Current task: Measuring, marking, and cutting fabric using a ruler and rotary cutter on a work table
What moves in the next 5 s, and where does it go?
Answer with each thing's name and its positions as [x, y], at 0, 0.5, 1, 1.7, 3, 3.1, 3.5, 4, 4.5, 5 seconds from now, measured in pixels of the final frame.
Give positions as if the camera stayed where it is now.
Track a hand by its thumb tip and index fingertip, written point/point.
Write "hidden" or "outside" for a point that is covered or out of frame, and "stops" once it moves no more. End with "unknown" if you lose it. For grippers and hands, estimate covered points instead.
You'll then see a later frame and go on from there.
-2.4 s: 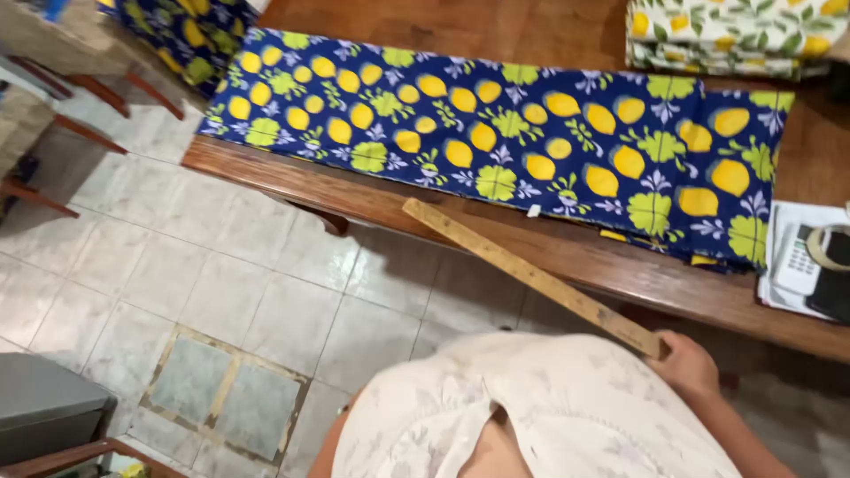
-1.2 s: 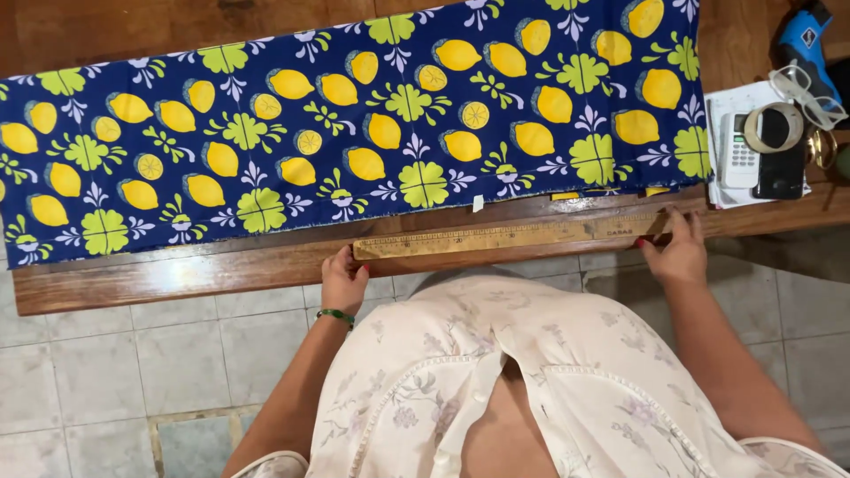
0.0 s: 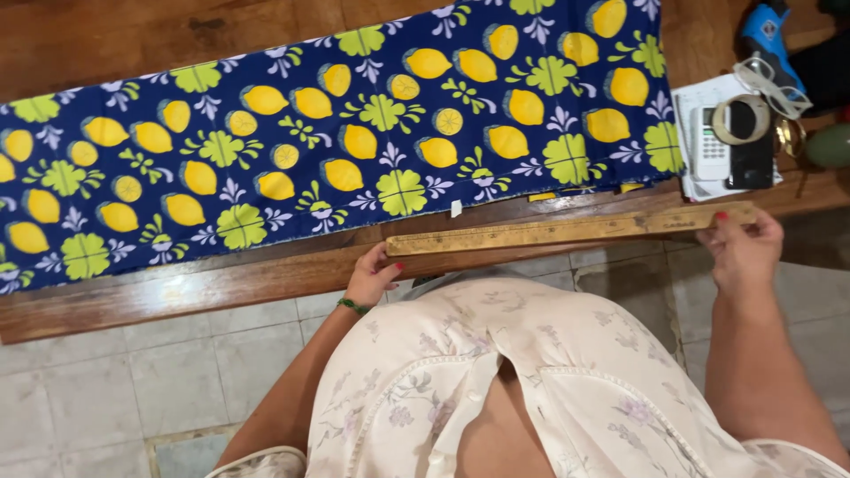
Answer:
wooden ruler: [568, 231] [521, 223] [522, 220] [532, 219] stops
small piece of white tape: [456, 208] [456, 208] [456, 208] [456, 208] [456, 212] [457, 212] [458, 204] [459, 194] [442, 177] [350, 222]
left hand: [400, 265]/[398, 246] [371, 274]/[353, 243] [371, 276]/[359, 243] [372, 276]/[358, 245] [375, 278]/[362, 247] [369, 276]/[361, 249] [370, 267]/[355, 225] [372, 269]/[352, 227] [372, 270]/[352, 228] [365, 271]/[347, 230]
right hand: [718, 212]/[734, 214] [652, 211]/[670, 195] [654, 202]/[684, 185] [527, 207]/[519, 200] [465, 216]/[458, 204] [463, 216]/[457, 203] [459, 212]/[458, 205] [466, 194]/[467, 188] [455, 177]/[452, 172] [358, 223]/[363, 220]

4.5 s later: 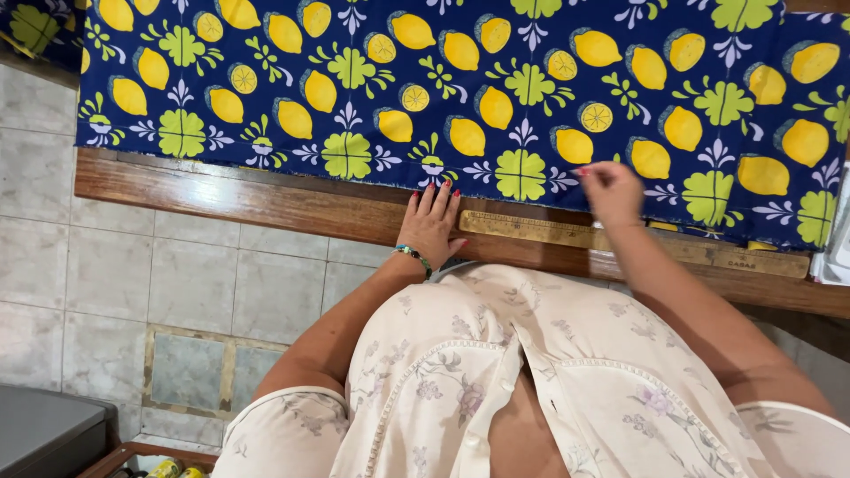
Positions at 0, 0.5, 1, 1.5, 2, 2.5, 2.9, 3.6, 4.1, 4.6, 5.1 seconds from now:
small piece of white tape: [578, 173] [465, 189] stops
left hand: [465, 243]/[457, 195] [458, 243]/[452, 195] [459, 243]/[452, 195] [459, 244]/[452, 196] [459, 245]/[452, 196] [458, 244]/[452, 196] [458, 244]/[452, 195] [482, 240]/[477, 185] [479, 171]/[471, 129] [362, 95]/[330, 61] [539, 69]/[530, 22]
right hand: [583, 176]/[582, 170] [466, 192]/[470, 190] [465, 194]/[473, 193] [468, 194]/[474, 194] [470, 192]/[476, 192] [468, 197]/[474, 197] [469, 199]/[472, 197] [526, 239]/[521, 226] [527, 194]/[525, 165] [517, 183]/[525, 140] [519, 184]/[526, 146]

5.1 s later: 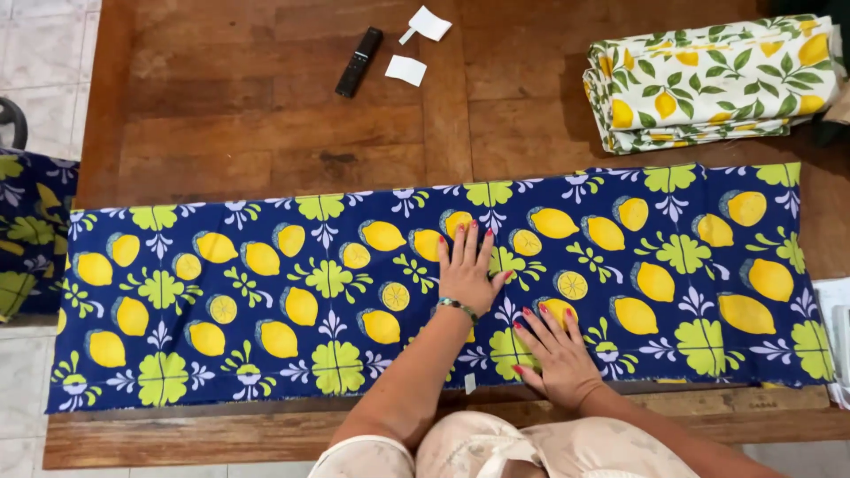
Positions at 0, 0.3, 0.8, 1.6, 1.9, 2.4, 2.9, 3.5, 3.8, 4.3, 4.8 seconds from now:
masking tape roll: outside outside outside outside outside outside [820, 443] [588, 332] [574, 324] stops
left hand: [510, 271]/[491, 230] [414, 211]/[389, 183] [198, 356]/[153, 370] [443, 428]/[443, 395] [479, 436]/[483, 408] [591, 451]/[597, 418] outside [604, 340]/[588, 325] [601, 354]/[567, 308] unknown
right hand: [517, 368]/[514, 328] [515, 370]/[512, 330] [516, 366]/[515, 325] [642, 395]/[631, 385] outside/[847, 406] outside outside outside outside outside outside

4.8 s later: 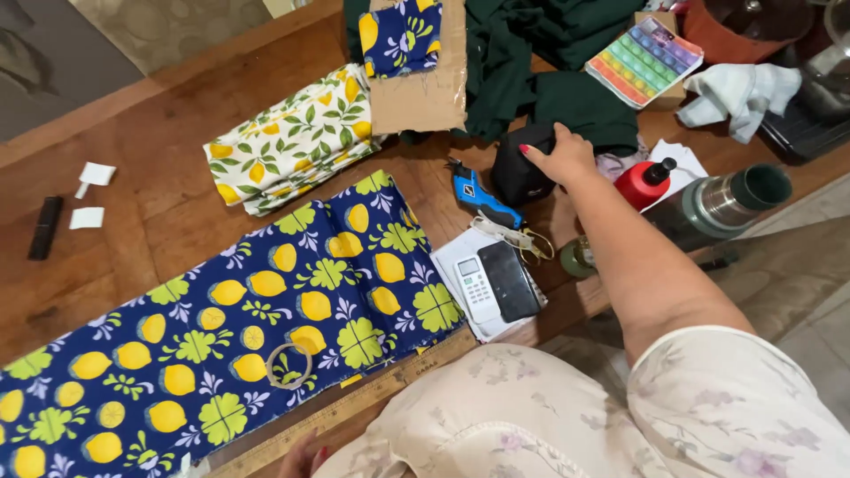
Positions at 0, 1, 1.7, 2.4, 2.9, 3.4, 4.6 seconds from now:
left hand: [349, 456]/[333, 430] [479, 167]/[478, 164] [497, 171]/[519, 144] [513, 176]/[526, 156] [523, 168]/[529, 154] [505, 108]/[504, 116] [405, 276]/[416, 274]
right hand: [527, 146]/[559, 126] [508, 157]/[540, 118] [513, 194]/[533, 186] [561, 173]/[562, 178] [557, 112]/[553, 99] [543, 162]/[537, 151] [514, 148]/[512, 140]

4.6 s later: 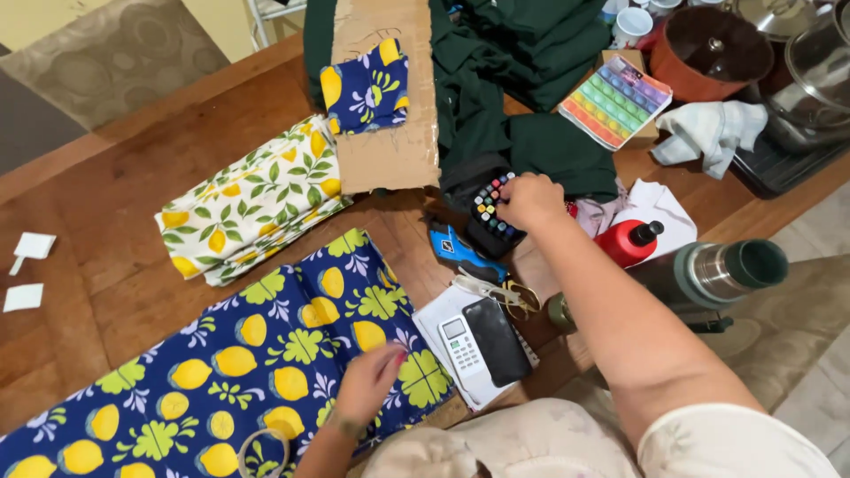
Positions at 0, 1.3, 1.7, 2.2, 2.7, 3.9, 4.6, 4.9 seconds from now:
masking tape roll: [264, 454] [264, 454] [264, 454] [266, 453] [287, 456] outside outside outside
black marker with purple end: [506, 200] outside outside outside outside outside outside outside
left hand: [398, 358]/[410, 351] outside outside outside outside outside outside outside
right hand: [503, 208]/[500, 197] outside outside outside outside outside outside outside

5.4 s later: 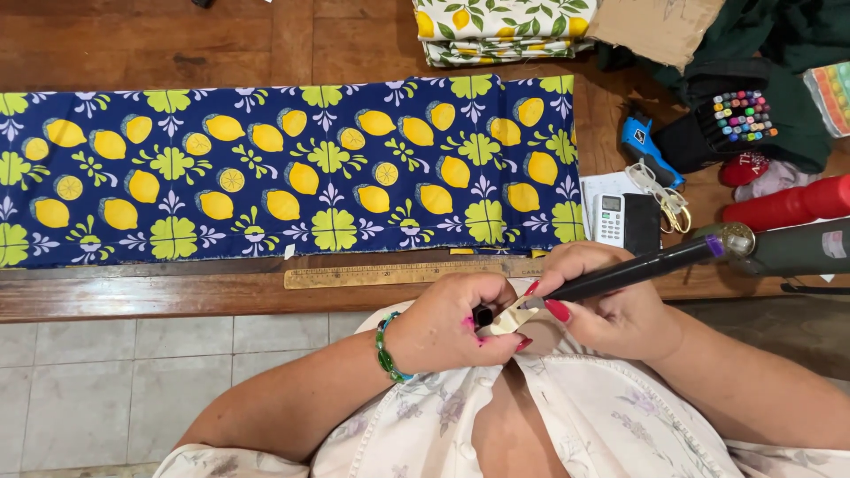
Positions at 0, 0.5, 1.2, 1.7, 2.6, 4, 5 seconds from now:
masking tape roll: [513, 316] [513, 315] [518, 314] [522, 315] [523, 316] [459, 198] [495, 186]
black marker with purple end: [627, 274] [625, 272] [631, 259] [626, 257] [630, 286] [586, 286] [659, 170]
black marker cap: [482, 316] [482, 317] [480, 319] [481, 320] [490, 313] [486, 289] [611, 181]
left hand: [520, 339]/[511, 319] [519, 340]/[508, 321] [519, 341]/[507, 325] [519, 342]/[508, 326] [525, 344]/[515, 316] [457, 190]/[458, 175] [482, 206]/[476, 197]
right hand: [551, 304]/[540, 291] [547, 304]/[535, 293] [567, 293]/[554, 285] [562, 292]/[550, 284] [551, 318]/[555, 293] [503, 301]/[504, 283] [618, 186]/[613, 172]

